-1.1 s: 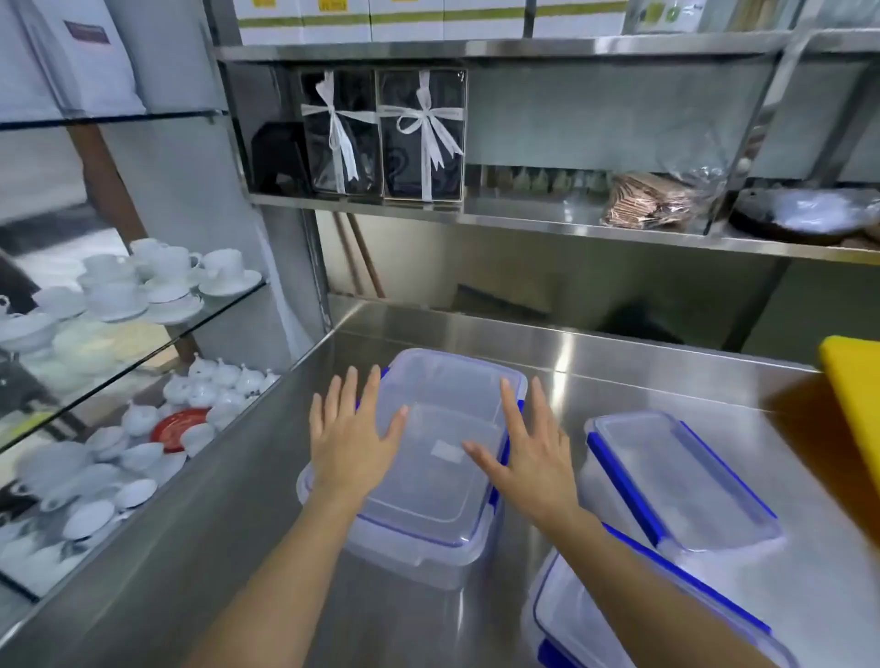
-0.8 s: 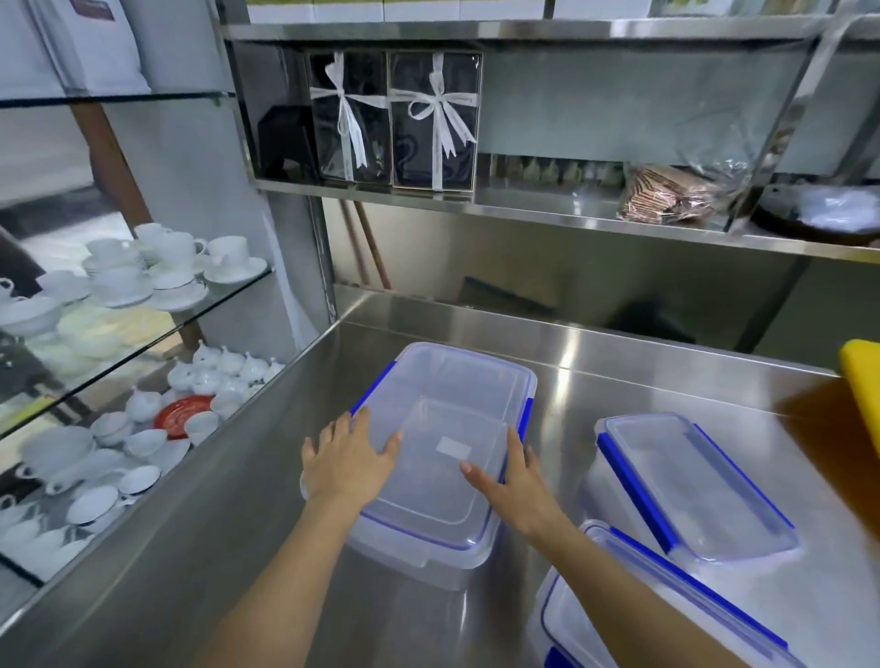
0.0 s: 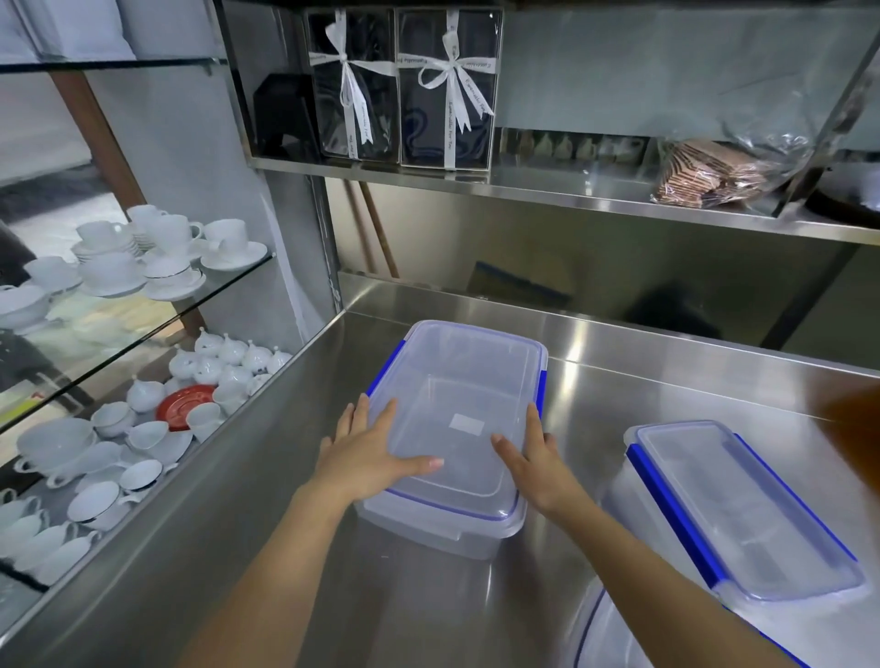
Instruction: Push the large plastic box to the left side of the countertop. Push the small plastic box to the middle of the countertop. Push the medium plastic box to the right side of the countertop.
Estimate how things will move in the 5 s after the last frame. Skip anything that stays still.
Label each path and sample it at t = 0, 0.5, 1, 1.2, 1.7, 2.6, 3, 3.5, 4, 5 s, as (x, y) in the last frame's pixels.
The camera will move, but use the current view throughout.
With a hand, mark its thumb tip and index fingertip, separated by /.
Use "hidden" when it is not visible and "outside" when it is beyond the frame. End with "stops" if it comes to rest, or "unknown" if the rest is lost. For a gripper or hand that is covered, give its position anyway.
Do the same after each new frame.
large clear plastic box with blue clips: (454, 424) (459, 382) (462, 374) stops
small clear plastic box with blue clips: (738, 516) (738, 516) (738, 516) (738, 516) (724, 504) (662, 449) (631, 394) stops
medium clear plastic box with blue label: (660, 647) (660, 647) (660, 647) (660, 647) (660, 647) (660, 647) (660, 647) (660, 647) outside (794, 562)
left hand: (442, 461)/(393, 395) (451, 406)/(404, 361) (449, 396)/(408, 358) (507, 369)/(487, 348) (748, 512)/(658, 480) (660, 508)/(642, 457) (622, 456)/(613, 417) (646, 484)/(613, 428) (627, 652)/(633, 569) (753, 623)/(737, 566)
right hand: (492, 428)/(523, 395) (497, 384)/(521, 364) (618, 396)/(625, 396) (710, 407)/(726, 401) (731, 493)/(779, 473) (689, 531)/(698, 449) (662, 447)/(668, 414) (642, 450)/(677, 402) outside/(689, 626) (808, 640)/(832, 588)

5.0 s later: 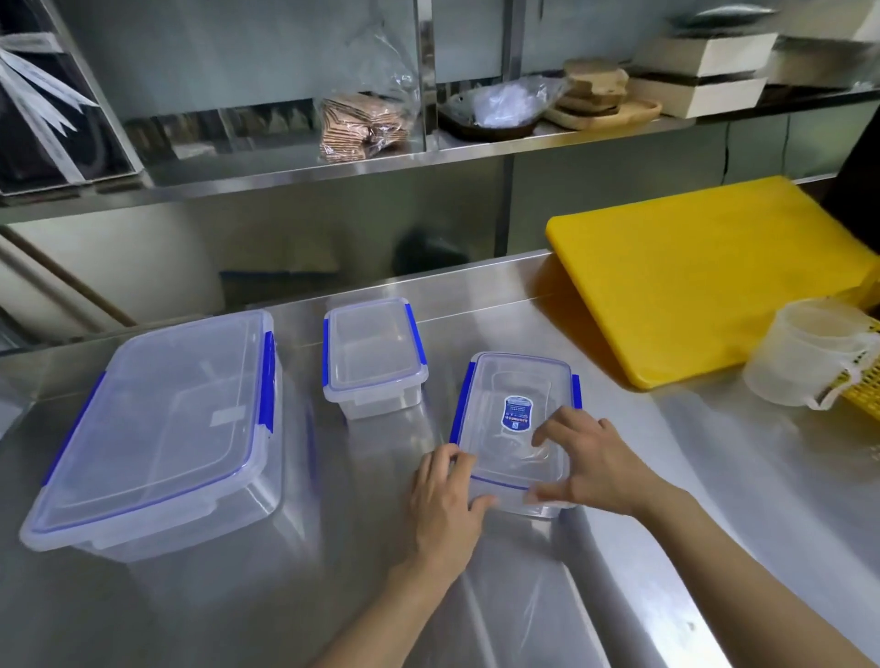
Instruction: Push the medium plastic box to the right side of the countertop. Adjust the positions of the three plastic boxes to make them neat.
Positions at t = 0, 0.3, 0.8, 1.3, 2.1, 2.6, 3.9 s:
large clear plastic box with blue clips: (165, 424) (165, 424) (165, 424) (165, 424) (115, 431) (115, 423) (115, 423)
medium clear plastic box with blue label: (517, 427) (506, 384) (480, 326) stops
left hand: (492, 497)/(473, 459) (499, 449)/(482, 414) (490, 410)/(466, 347) (380, 340)/(369, 338) (181, 424)/(150, 404) (296, 356)/(279, 339) (322, 385)/(277, 372)
right hand: (519, 489)/(531, 436) (536, 438)/(542, 401) (517, 381)/(526, 330) (459, 337)/(465, 320) (171, 442)/(216, 394) (357, 346)/(371, 332) (382, 341)/(391, 328)

